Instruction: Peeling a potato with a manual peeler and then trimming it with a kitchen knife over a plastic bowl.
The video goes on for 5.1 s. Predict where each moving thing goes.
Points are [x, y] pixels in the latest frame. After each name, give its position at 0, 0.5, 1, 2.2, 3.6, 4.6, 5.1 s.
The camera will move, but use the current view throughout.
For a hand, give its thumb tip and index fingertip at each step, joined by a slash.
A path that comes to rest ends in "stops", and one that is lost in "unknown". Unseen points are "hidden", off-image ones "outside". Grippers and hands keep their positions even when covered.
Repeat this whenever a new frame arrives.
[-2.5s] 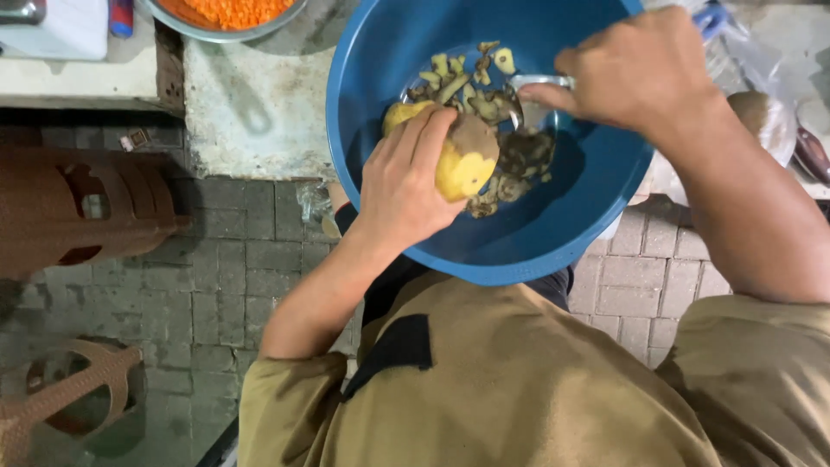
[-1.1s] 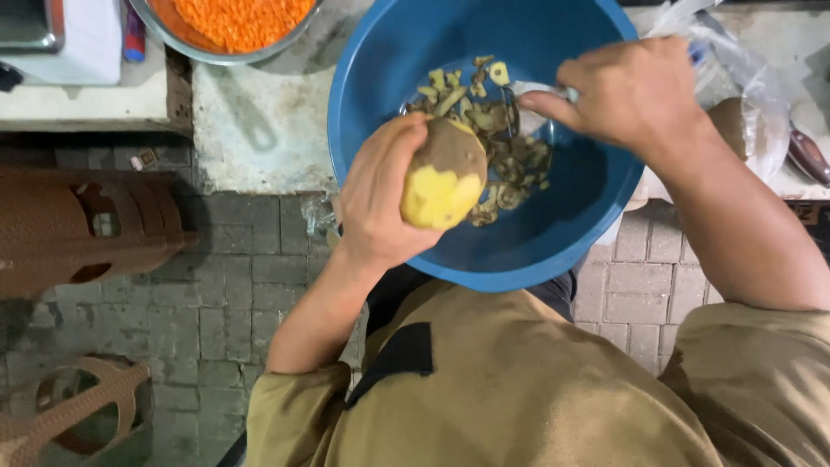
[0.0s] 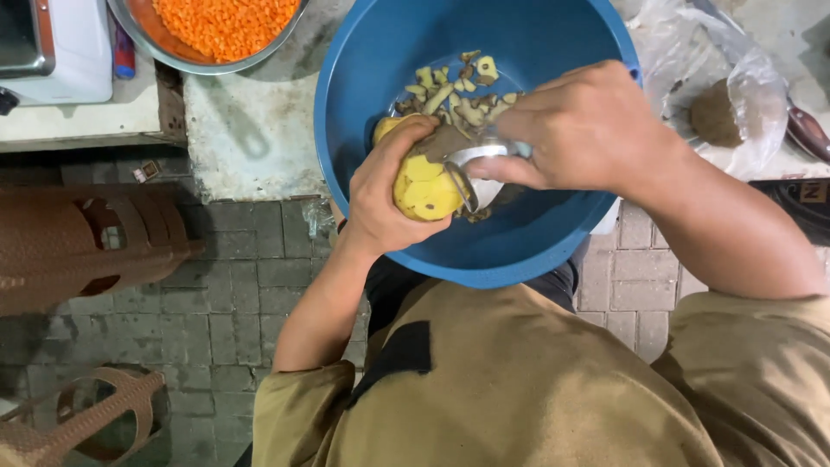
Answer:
large partly peeled potato: [431, 178] [440, 188] [441, 203] [438, 198] [455, 203] [445, 203] [443, 205]
blue-handled metal peeler: [516, 147] [552, 106] [536, 109] [545, 98] [537, 87] [555, 102] [506, 159]
left hand: [457, 196]/[425, 130] [463, 225]/[411, 141] [462, 236]/[413, 168] [451, 216]/[404, 178] [461, 218]/[422, 174] [432, 199]/[416, 188] [441, 198]/[448, 218]
right hand: [471, 168]/[528, 145] [507, 121]/[580, 110] [496, 123]/[545, 105] [508, 112]/[561, 103] [502, 109]/[549, 74] [512, 125]/[559, 116] [462, 183]/[518, 152]

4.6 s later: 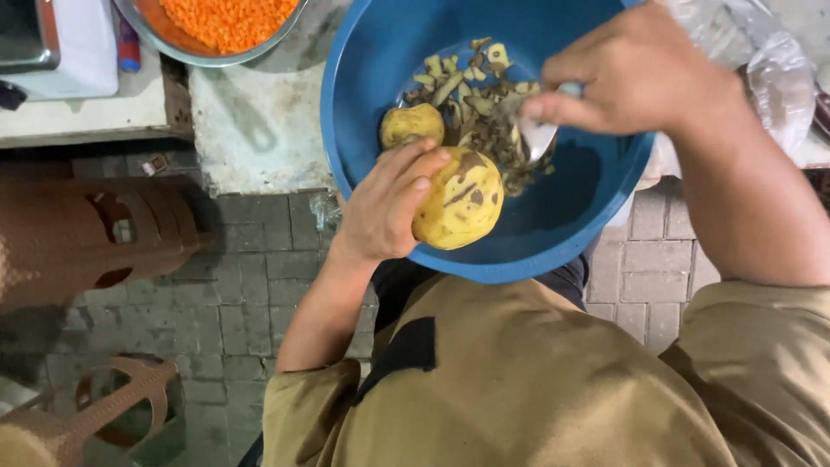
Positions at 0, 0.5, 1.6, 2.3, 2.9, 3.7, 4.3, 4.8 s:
large partly peeled potato: [456, 198] [455, 200] [432, 200] [420, 195] [436, 188] [434, 180] [436, 184] [444, 186]
blue-handled metal peeler: [571, 91] [518, 153] [561, 98] [563, 114] [522, 145] [545, 116] [561, 82] [510, 152]
left hand: [443, 193]/[427, 183] [452, 193]/[459, 213] [437, 233]/[441, 241] [439, 197]/[427, 229] [446, 181]/[435, 180] [444, 190]/[423, 178] [435, 187]/[411, 187] [448, 184]/[429, 190]
right hand: [526, 116]/[574, 105] [473, 176]/[532, 143] [522, 108]/[547, 99] [527, 124]/[567, 118] [489, 182]/[525, 145] [496, 146]/[536, 115] [509, 108]/[595, 80] [486, 199]/[521, 146]

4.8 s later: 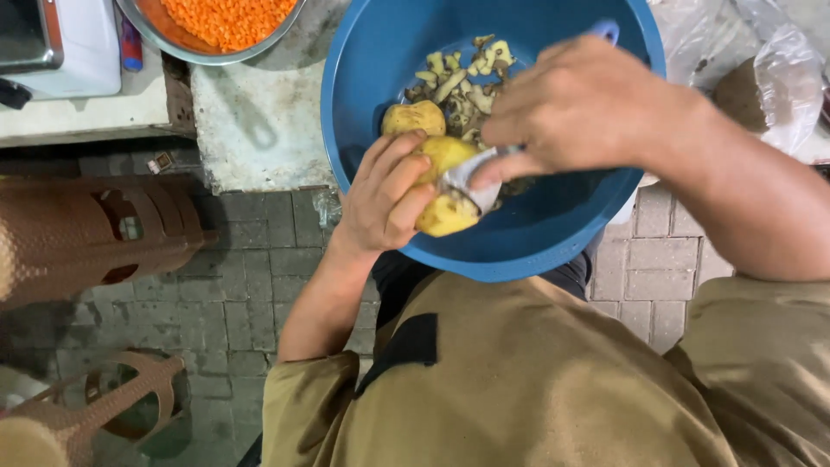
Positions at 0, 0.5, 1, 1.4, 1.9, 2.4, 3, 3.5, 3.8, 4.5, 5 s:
large partly peeled potato: [441, 184] [435, 180] [427, 182] [441, 173] [446, 169] [482, 139] [521, 178] [508, 153] [462, 165] [412, 151] [411, 150]
blue-handled metal peeler: [511, 149] [534, 113] [577, 38] [593, 124] [446, 181] stops
large kitchen knife with brown handle: [807, 67] [807, 67] [807, 67] [807, 67] outside outside [622, 88] [564, 107] [578, 94] [454, 166] [456, 160]
left hand: [446, 182]/[426, 189] [414, 171]/[415, 186] [405, 175]/[401, 193] [429, 174]/[437, 185] [449, 179]/[441, 164] [468, 125]/[471, 114] [514, 183]/[509, 128] [505, 213]/[456, 95] [460, 169]/[458, 105] [370, 105]/[404, 86] [368, 97]/[403, 90]
right hand: [484, 198]/[520, 144] [504, 164]/[556, 123] [544, 73]/[601, 40] [556, 145]/[573, 120] outside [829, 180]/outside [587, 173]/[587, 156] [580, 143]/[548, 133] [537, 172]/[540, 160] [533, 240]/[529, 199] [533, 240]/[527, 203]

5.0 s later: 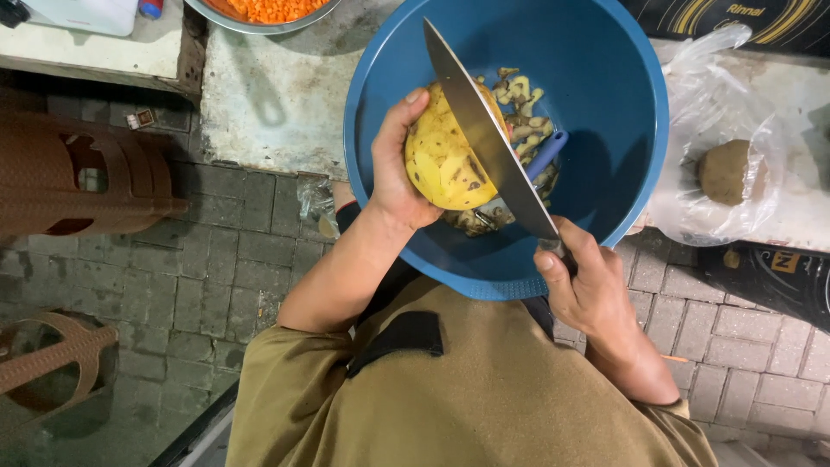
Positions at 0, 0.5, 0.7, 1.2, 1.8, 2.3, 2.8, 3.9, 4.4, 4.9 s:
large partly peeled potato: [451, 149] [445, 152] [439, 150] [427, 145] [430, 139] [415, 116] [407, 114] [395, 116] [408, 121] [416, 129]
large kitchen knife with brown handle: [507, 163] [497, 159] [491, 152] [473, 145] [479, 137] [458, 155] [444, 154] [520, 117] [501, 140] [474, 151]
left hand: [424, 89]/[456, 91] [422, 96]/[449, 103] [415, 94]/[448, 94] [394, 89]/[426, 86] [398, 92]/[437, 85] [357, 81]/[404, 68] [344, 79]/[402, 63] [334, 80]/[370, 66] [357, 79]/[404, 70] [374, 77]/[409, 71]
right hand: [546, 258]/[546, 222] [531, 253]/[532, 208] [530, 242]/[527, 205] [513, 239]/[515, 206] [521, 230]/[521, 196] [514, 228]/[524, 197] [501, 226]/[515, 197] [556, 183]/[558, 157] [555, 241]/[554, 208] [537, 232]/[530, 204]

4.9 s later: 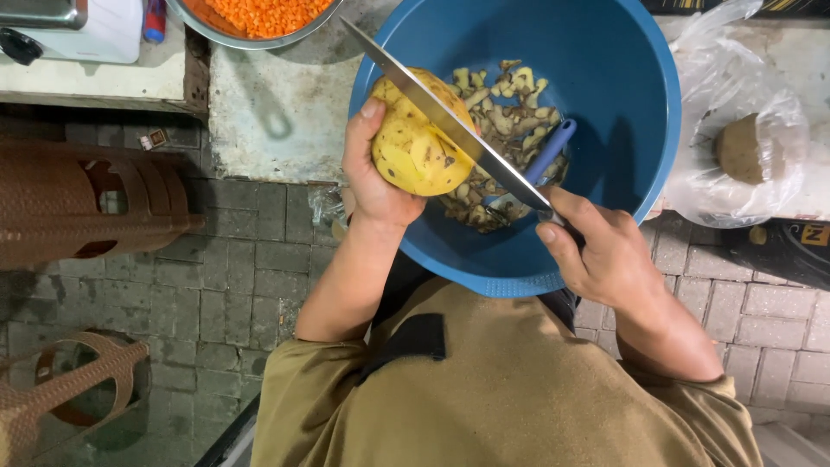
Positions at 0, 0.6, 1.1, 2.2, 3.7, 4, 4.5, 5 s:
large kitchen knife with brown handle: [480, 150] [476, 148] [473, 139] [499, 156] [441, 145] [440, 149] [452, 148] [440, 145]
left hand: [375, 87]/[409, 77] [385, 94]/[418, 82] [383, 98]/[419, 91] [363, 87]/[403, 66] [375, 92]/[410, 84] [366, 98]/[402, 92] [381, 88]/[418, 86] [375, 90]/[410, 85]
right hand: [550, 228]/[541, 199] [537, 223]/[532, 196] [535, 210]/[511, 203] [546, 250]/[544, 214] [511, 221]/[506, 191] [519, 213]/[507, 185] [518, 213]/[508, 185] [510, 216]/[505, 187]

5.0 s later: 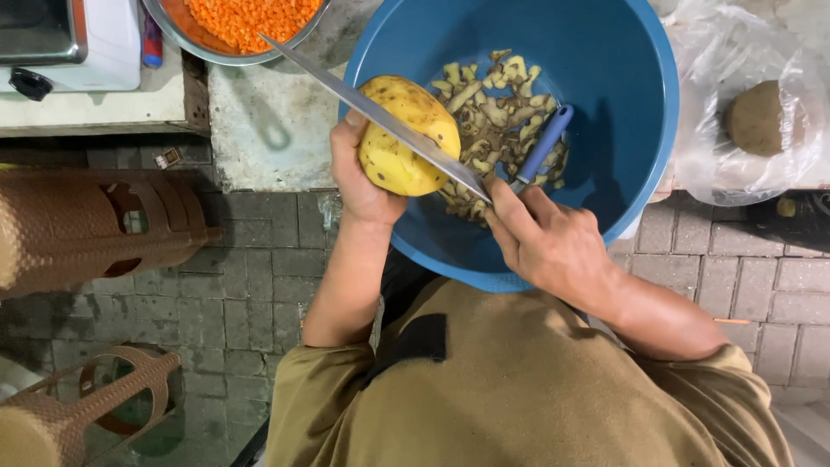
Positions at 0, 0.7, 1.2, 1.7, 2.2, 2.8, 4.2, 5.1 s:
large partly peeled potato: [406, 135] [402, 138] [395, 134] [431, 159] [434, 164] [432, 167] [414, 137] [461, 153]
large kitchen knife with brown handle: [423, 148] [456, 136] [575, 76] [545, 98] [651, 45] [718, 3] outside outside
left hand: [355, 98]/[391, 90] [359, 93]/[391, 95] [355, 117]/[395, 92] [422, 148]/[424, 107] [425, 152]/[428, 111] [417, 157]/[423, 115] [387, 123]/[414, 98] [480, 194]/[471, 115]
right hand: [498, 214]/[491, 185] [523, 191]/[512, 165] [608, 160]/[607, 111] [608, 171]/[604, 93] [608, 167]/[673, 74] [671, 136]/[734, 69] [827, 176]/outside [752, 173]/[738, 154]

